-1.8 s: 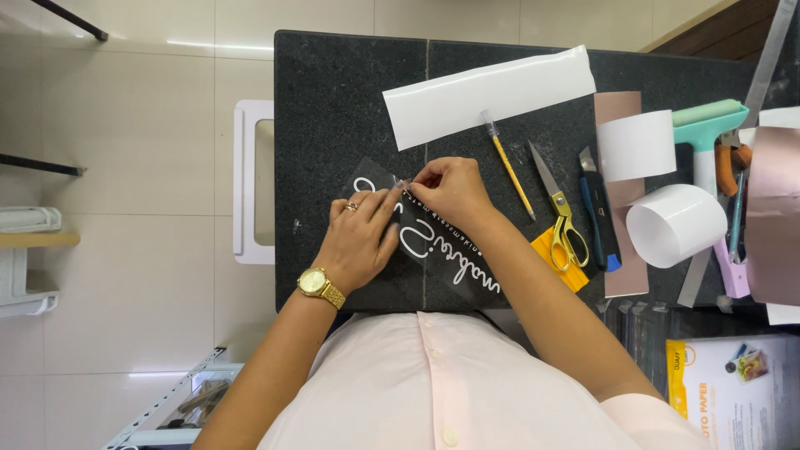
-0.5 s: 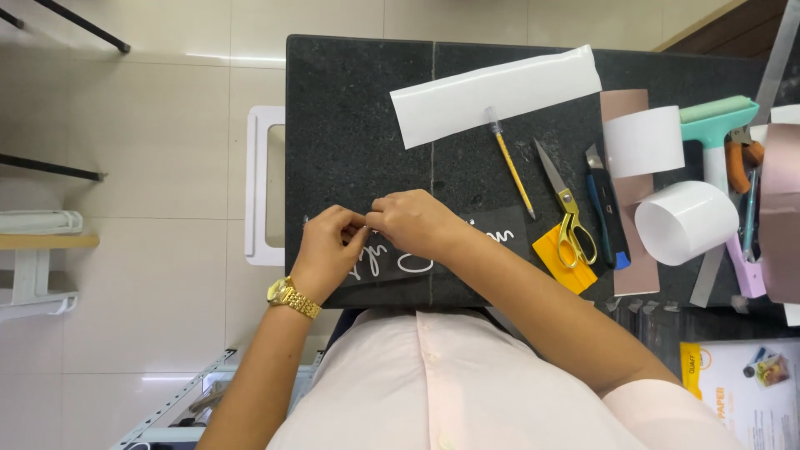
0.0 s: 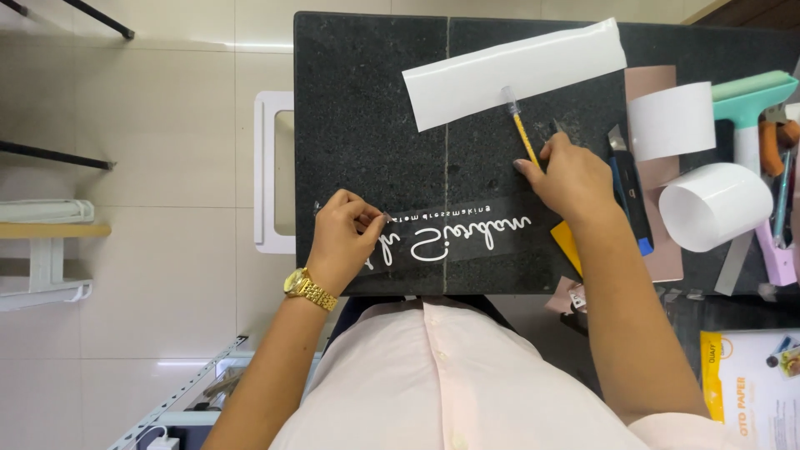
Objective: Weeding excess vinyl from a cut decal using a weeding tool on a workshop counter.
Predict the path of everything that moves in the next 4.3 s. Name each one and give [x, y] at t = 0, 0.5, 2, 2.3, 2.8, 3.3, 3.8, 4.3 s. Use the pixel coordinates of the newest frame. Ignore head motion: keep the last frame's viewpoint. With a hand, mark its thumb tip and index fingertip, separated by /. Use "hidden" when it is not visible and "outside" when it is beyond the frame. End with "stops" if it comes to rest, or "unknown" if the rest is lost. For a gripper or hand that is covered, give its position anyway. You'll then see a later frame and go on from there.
yellow weeding pen with clear cap: [526, 143] [470, 242] [436, 273] [435, 272] [471, 206] [464, 161] [434, 166] [427, 162]
right hand: [523, 165]/[548, 160] [439, 222]/[438, 207] [404, 239]/[406, 243] [403, 239]/[405, 242] [417, 206]/[417, 194] [417, 194]/[416, 187] [400, 205]/[402, 205] [397, 203]/[400, 206]

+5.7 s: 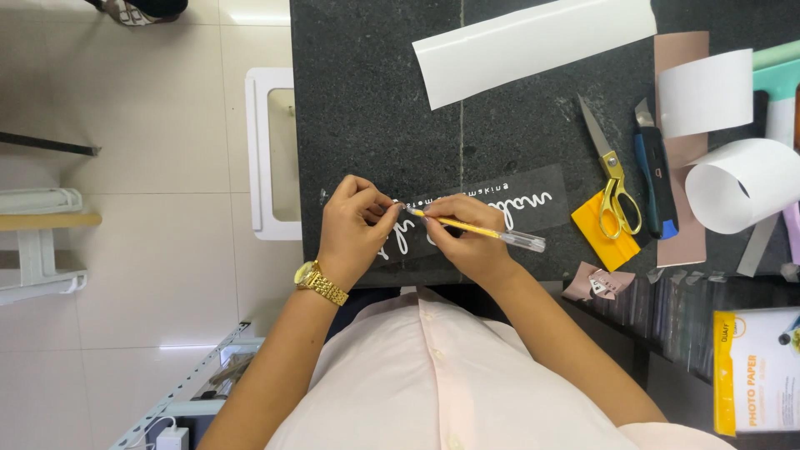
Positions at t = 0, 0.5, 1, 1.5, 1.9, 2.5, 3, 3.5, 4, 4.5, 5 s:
yellow weeding pen with clear cap: [475, 230] [475, 225] [477, 222] [476, 223] [479, 223] [477, 225] [470, 232] [465, 237] [466, 245] [469, 240] [467, 248]
right hand: [424, 216]/[423, 211] [427, 214]/[425, 209] [430, 215]/[427, 208] [430, 215]/[427, 210] [431, 215]/[428, 210] [428, 218]/[426, 213] [420, 221]/[418, 215] [420, 222]/[417, 218] [421, 227]/[417, 227] stops

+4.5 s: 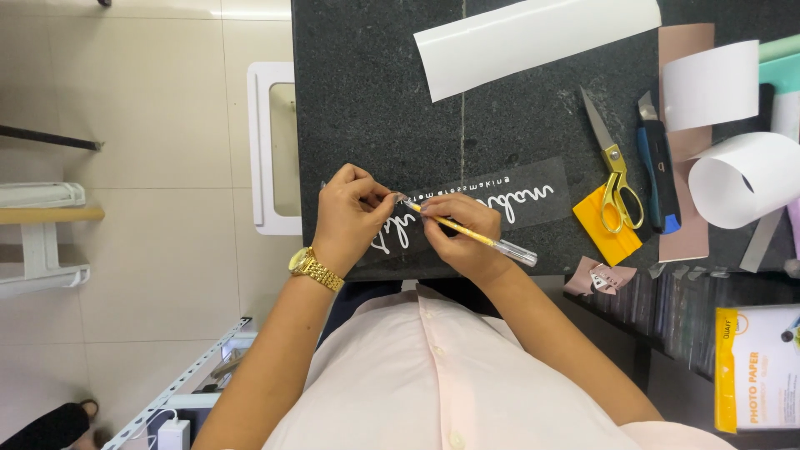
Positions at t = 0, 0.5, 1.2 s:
yellow weeding pen with clear cap: [469, 233] [467, 241] [444, 266]
right hand: [425, 214]/[423, 213] [426, 216]/[421, 218] [416, 229]/[410, 232]

